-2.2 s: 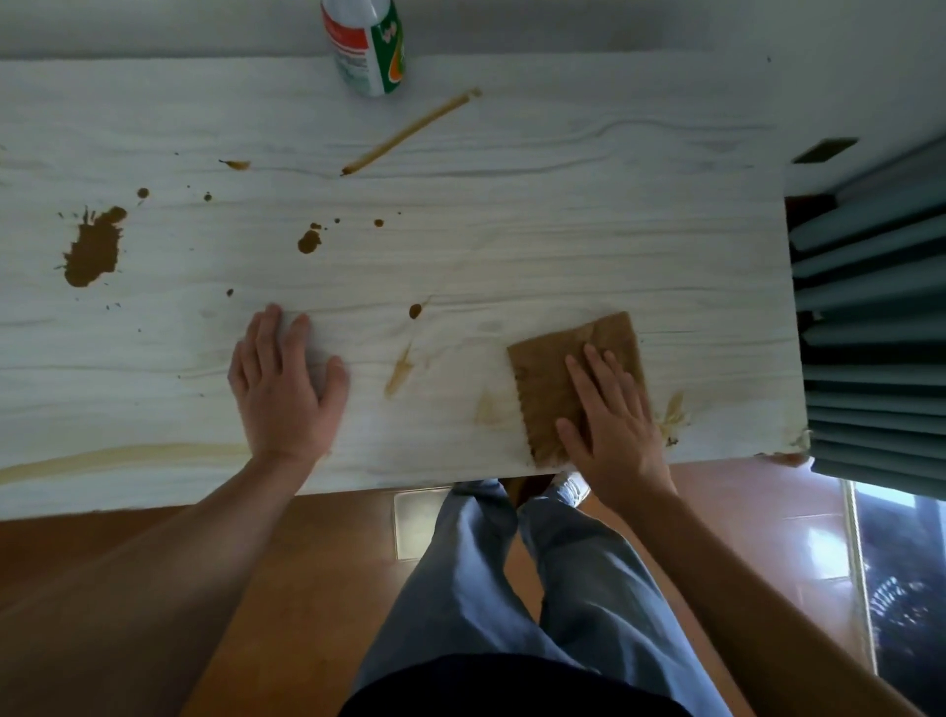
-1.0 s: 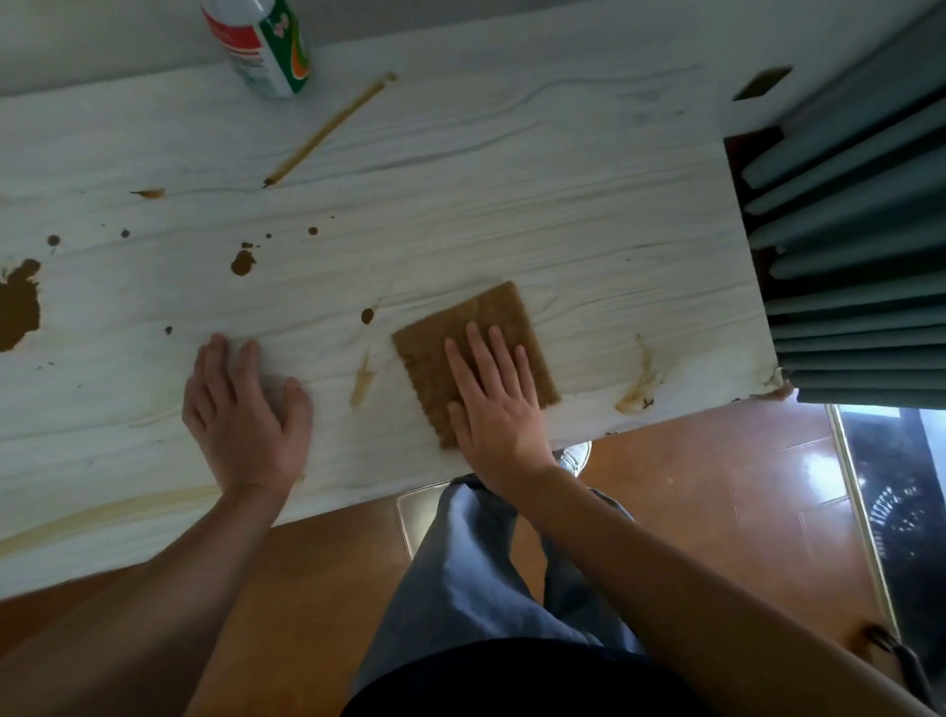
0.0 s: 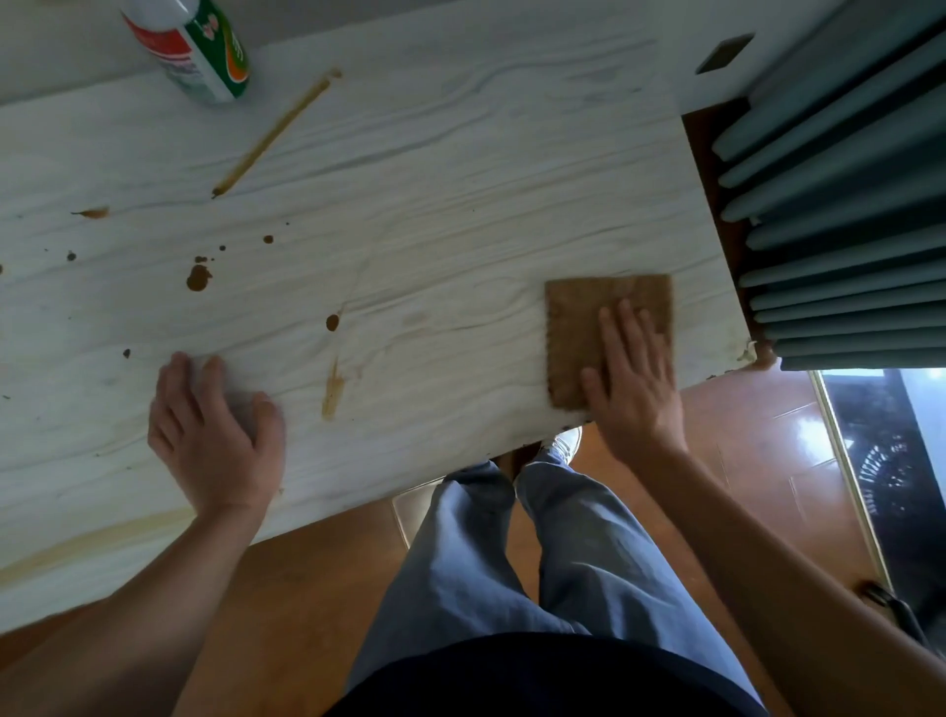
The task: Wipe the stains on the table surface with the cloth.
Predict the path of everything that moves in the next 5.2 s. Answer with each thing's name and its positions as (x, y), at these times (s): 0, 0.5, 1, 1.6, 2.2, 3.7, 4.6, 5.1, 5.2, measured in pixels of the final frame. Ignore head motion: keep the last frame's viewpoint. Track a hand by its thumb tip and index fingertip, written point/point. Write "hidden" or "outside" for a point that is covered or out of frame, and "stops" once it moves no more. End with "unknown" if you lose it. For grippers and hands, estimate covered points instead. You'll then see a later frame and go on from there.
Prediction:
brown cloth: (609, 340) (569, 378) (699, 312) (580, 282) (500, 333) (355, 221) (117, 136) (161, 133) (168, 142)
white spray bottle with green trigger: (189, 41) (189, 41) (189, 41) (189, 41) (189, 41) (189, 41) (189, 41) (209, 11) (207, 8)
right hand: (590, 369)/(611, 315) (554, 408)/(574, 351) (665, 333)/(704, 292) (550, 309)/(575, 252) (483, 363)/(495, 303) (339, 251)/(332, 191) (93, 163)/(75, 103) (141, 162)/(133, 93) (154, 176)/(142, 108)

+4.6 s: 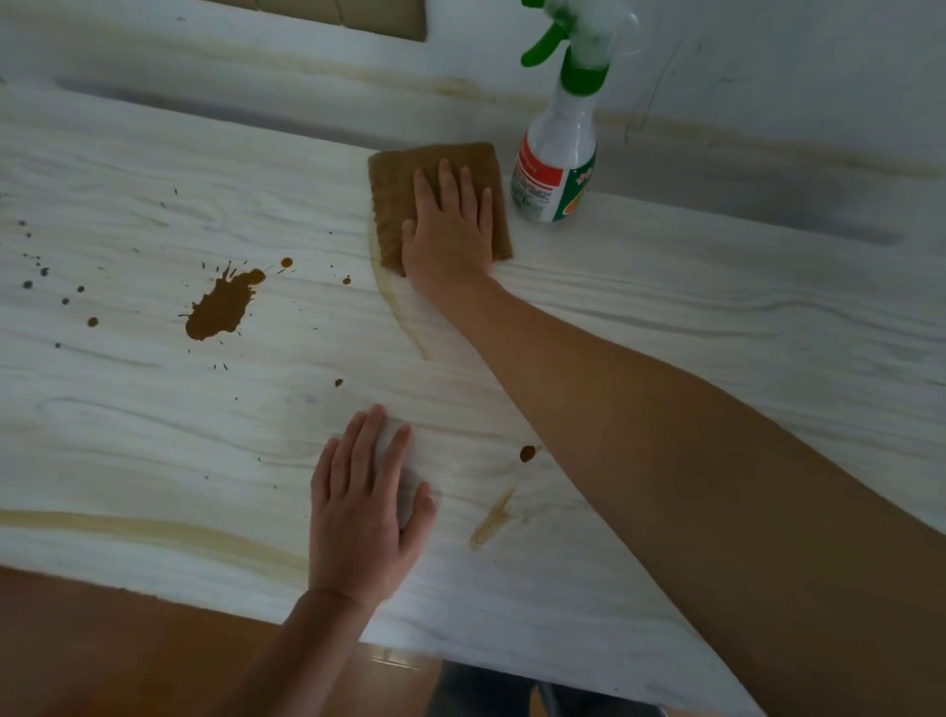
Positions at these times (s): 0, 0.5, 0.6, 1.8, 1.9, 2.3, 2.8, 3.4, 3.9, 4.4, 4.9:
brown cloth: (439, 207) (475, 221) (478, 231) (527, 359) (527, 359) (527, 359) (527, 333) (422, 275) (508, 295) (432, 319) (566, 510)
white spray bottle with green trigger: (557, 152) (581, 157) (585, 157) (597, 149) (617, 163) (715, 220) stops
right hand: (410, 219)/(425, 171) (446, 235)/(473, 183) (451, 251)/(475, 197) (550, 177)/(620, 129) (571, 185)/(641, 140) (681, 263)/(755, 224) (502, 343)/(512, 290) (404, 299)/(400, 248) (482, 310)/(492, 257) (417, 351)/(407, 298) (542, 539)/(548, 468)

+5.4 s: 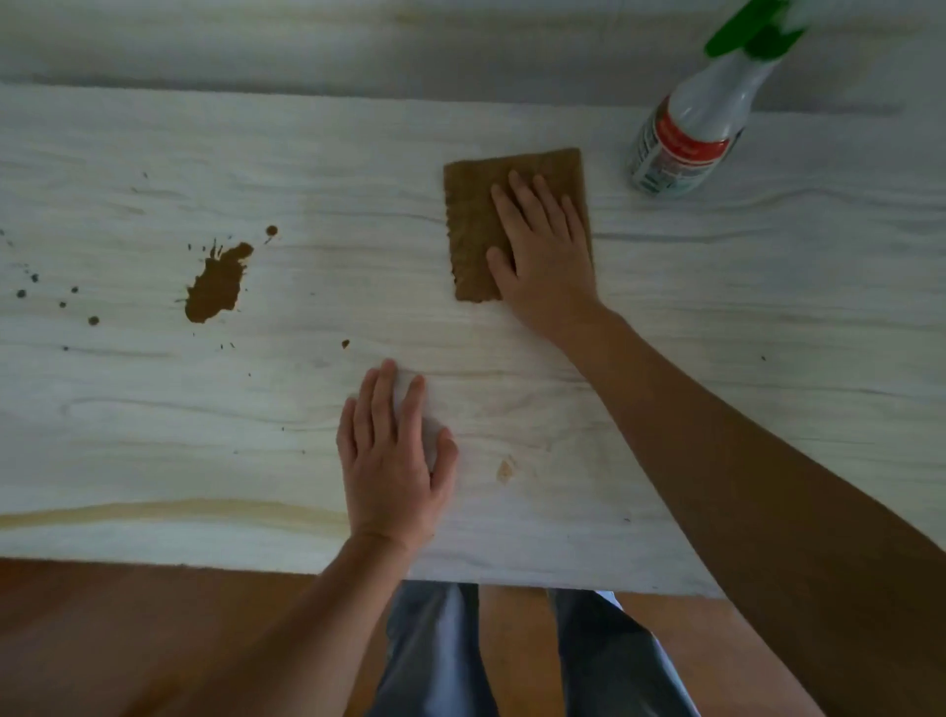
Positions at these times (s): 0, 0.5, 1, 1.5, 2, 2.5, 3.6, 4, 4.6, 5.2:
brown cloth: (519, 225) (580, 507) (618, 409) (438, 473) (507, 478) (398, 476) (770, 390) (660, 341) (783, 380) (634, 541)
left hand: (435, 423)/(409, 376) (436, 431)/(410, 381) (439, 430)/(412, 381) (341, 428)/(316, 372) (289, 446)/(270, 387) (298, 443)/(274, 382) (482, 456)/(462, 397) stops
right hand: (496, 249)/(506, 190) (549, 529)/(583, 469) (586, 424)/(621, 367) (406, 507)/(416, 438) (474, 508)/(503, 444) (371, 522)/(365, 454) (741, 395)/(782, 351) (622, 366)/(648, 311) (742, 389)/(787, 341) (603, 577)/(627, 510)

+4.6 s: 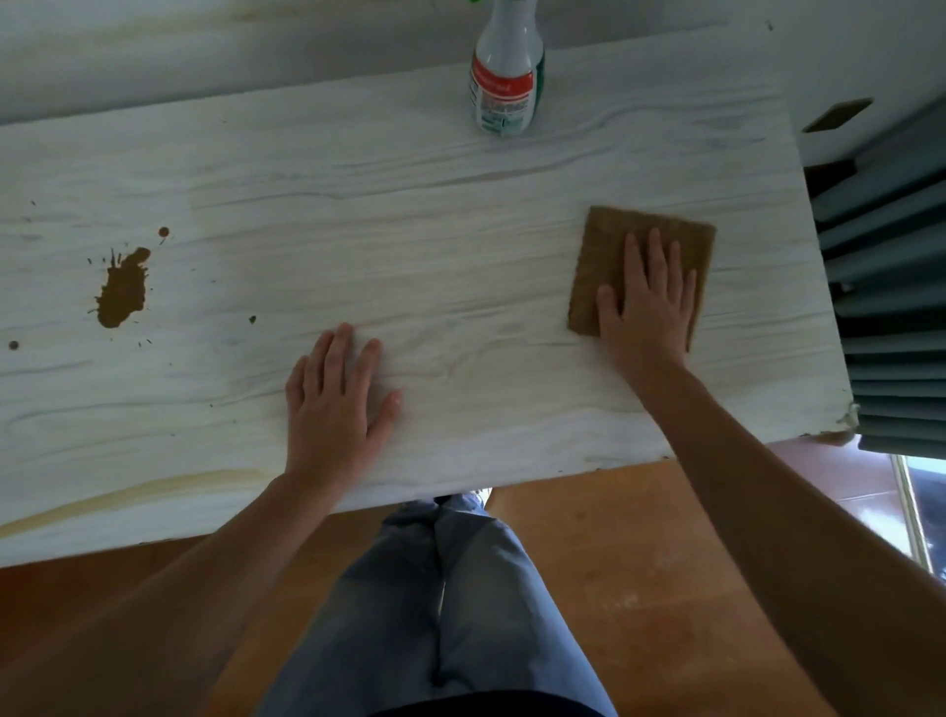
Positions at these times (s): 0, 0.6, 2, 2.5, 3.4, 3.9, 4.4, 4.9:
brown cloth: (641, 276) (539, 440) (125, 390) (269, 394) (226, 424) (216, 448) outside outside
left hand: (391, 390)/(367, 344) (391, 392)/(369, 346) (9, 426)/outside (7, 428)/outside (6, 428)/outside outside outside outside
right hand: (606, 290)/(638, 242) (514, 470)/(526, 412) (108, 420)/(113, 360) (244, 421)/(274, 367) (207, 454)/(225, 398) (182, 457)/(219, 399) outside outside

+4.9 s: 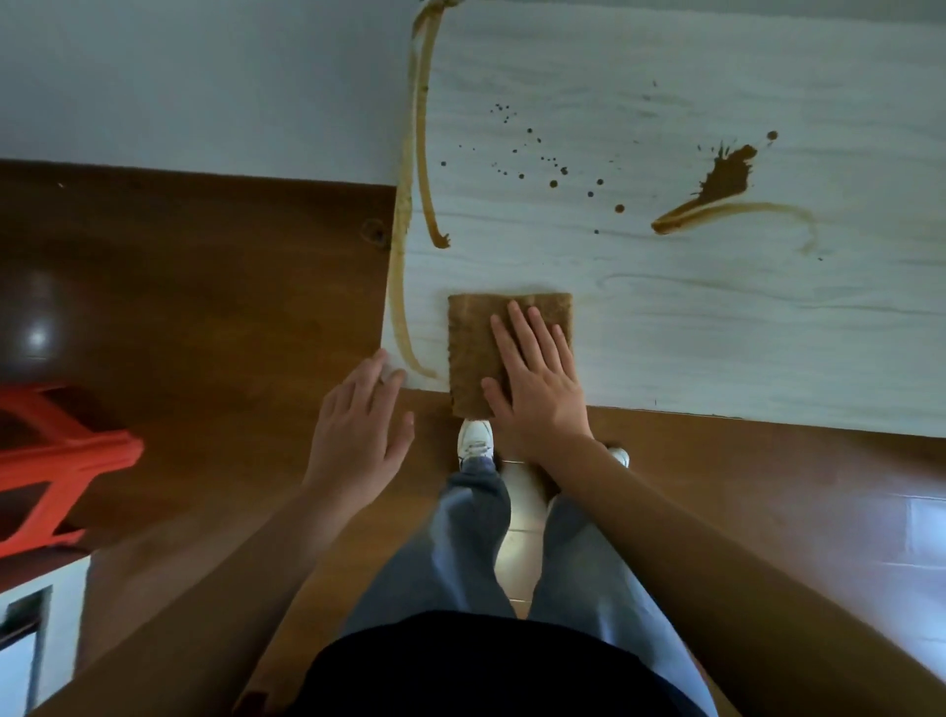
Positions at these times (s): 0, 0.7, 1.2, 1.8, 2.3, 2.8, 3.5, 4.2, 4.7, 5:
brown cloth: (510, 355) (423, 258) (462, 361) (484, 345) (590, 335) (514, 338) (468, 339) (757, 348) (770, 325) (798, 239)
left hand: (408, 412)/(396, 375) (387, 404)/(381, 374) (359, 367)/(350, 341) (375, 344)/(366, 313) (466, 363)/(456, 322) (436, 366)/(425, 332) (387, 352)/(377, 324) (574, 316)/(561, 277) (570, 315)/(559, 271) (570, 312)/(557, 266)
right hand: (488, 376)/(503, 318) (395, 282)/(399, 230) (440, 385)/(441, 335) (464, 364)/(475, 311) (564, 344)/(586, 294) (500, 364)/(497, 313) (447, 358)/(454, 307) (735, 354)/(774, 316) (743, 330)/(779, 288) (769, 235)/(814, 194)

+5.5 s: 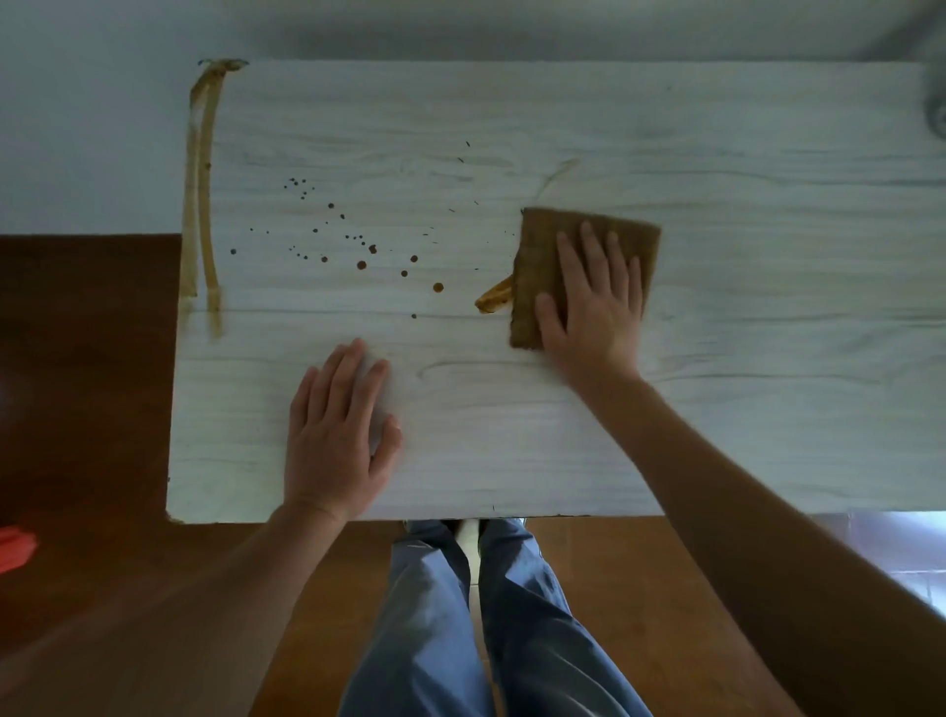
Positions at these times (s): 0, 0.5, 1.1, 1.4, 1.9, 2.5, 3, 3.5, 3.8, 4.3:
brown cloth: (582, 284) (647, 319) (409, 262) (473, 213) (602, 329) (490, 211) (547, 380) (470, 251) (474, 270) (521, 408)
right hand: (547, 296)/(573, 239) (610, 335)/(648, 279) (388, 301)/(382, 237) (449, 243)/(457, 181) (569, 351)/(602, 293) (451, 235)/(471, 174) (524, 417)/(541, 356) (431, 287)/(448, 221) (443, 303)/(459, 236) (482, 438)/(504, 368)

